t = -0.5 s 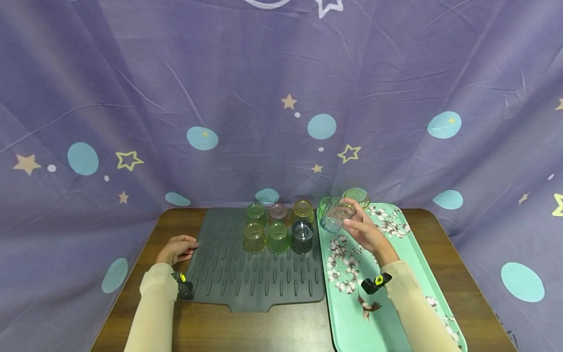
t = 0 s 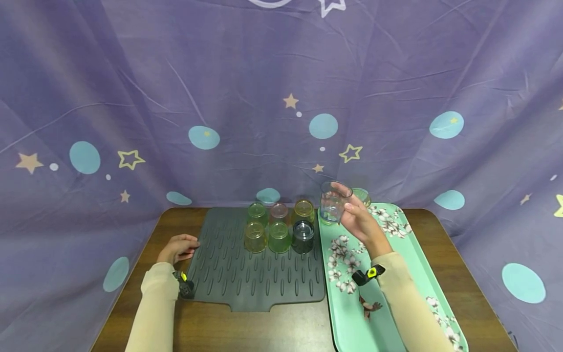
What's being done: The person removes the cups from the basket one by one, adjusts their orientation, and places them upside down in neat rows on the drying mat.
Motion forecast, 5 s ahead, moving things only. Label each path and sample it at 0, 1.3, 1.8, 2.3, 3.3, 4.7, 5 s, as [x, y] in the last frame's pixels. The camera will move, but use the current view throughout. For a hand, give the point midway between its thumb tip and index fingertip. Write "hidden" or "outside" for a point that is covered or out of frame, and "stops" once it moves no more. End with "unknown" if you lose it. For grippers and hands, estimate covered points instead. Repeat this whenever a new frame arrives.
blue glass cup: [334, 202] [272, 224] [254, 250] [252, 261] stops
right hand: [330, 194] [260, 227] [247, 252] [243, 264] [238, 271] stops

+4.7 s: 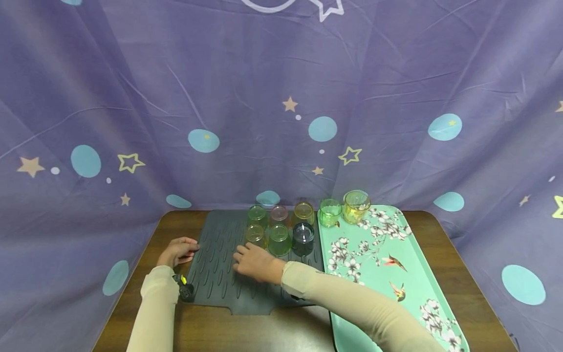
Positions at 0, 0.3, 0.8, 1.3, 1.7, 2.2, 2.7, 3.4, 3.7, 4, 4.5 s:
right hand: [239, 271] [238, 271] [237, 271] [266, 218] [327, 179] [363, 182] [364, 195] [358, 205] stops

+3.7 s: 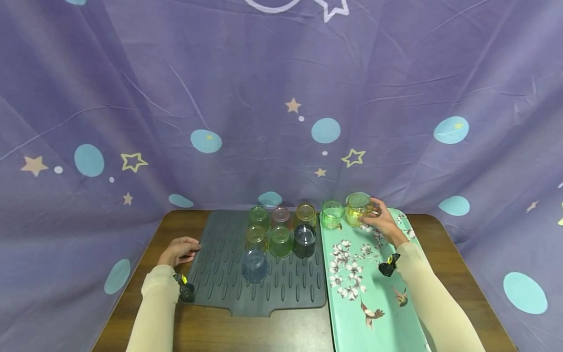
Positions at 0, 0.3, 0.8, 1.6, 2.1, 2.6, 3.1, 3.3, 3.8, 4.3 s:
large amber glass cup: [358, 209] [358, 209] [357, 209] [361, 217] [362, 212] [352, 201] [328, 206] [314, 216] [300, 241] [290, 251]
right hand: [358, 208] [357, 208] [356, 208] [358, 214] [362, 206] [348, 190] [321, 197] [306, 211] [288, 239] [281, 253]

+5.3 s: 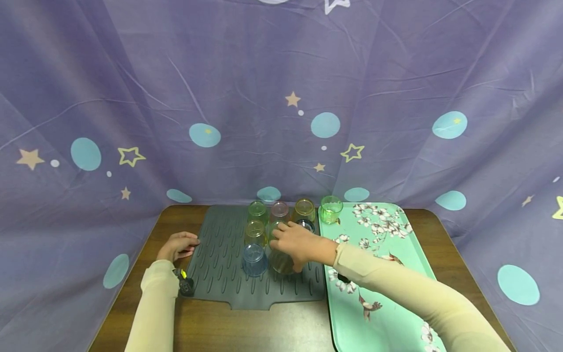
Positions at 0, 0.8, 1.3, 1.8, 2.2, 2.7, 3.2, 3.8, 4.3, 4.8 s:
right hand: [277, 260] [276, 263] [275, 265] [272, 265] [271, 263] [265, 251] [288, 203] [334, 182] [335, 199] [331, 205]

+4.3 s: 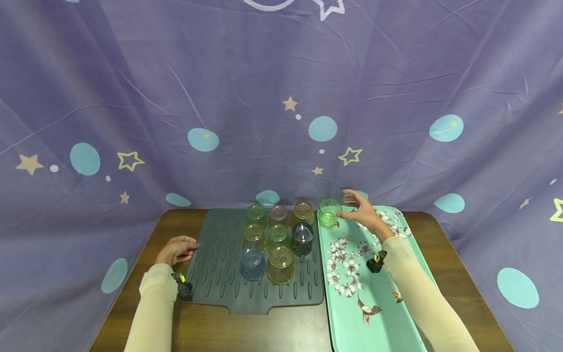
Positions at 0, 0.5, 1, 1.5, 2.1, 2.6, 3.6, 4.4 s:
green glass cup: [329, 212] [329, 212] [329, 213] [330, 213] [329, 213] [331, 213] [346, 214] [343, 216]
right hand: [334, 202] [330, 208] [329, 212] [326, 212] [324, 212] [325, 213] [347, 212] [341, 213]

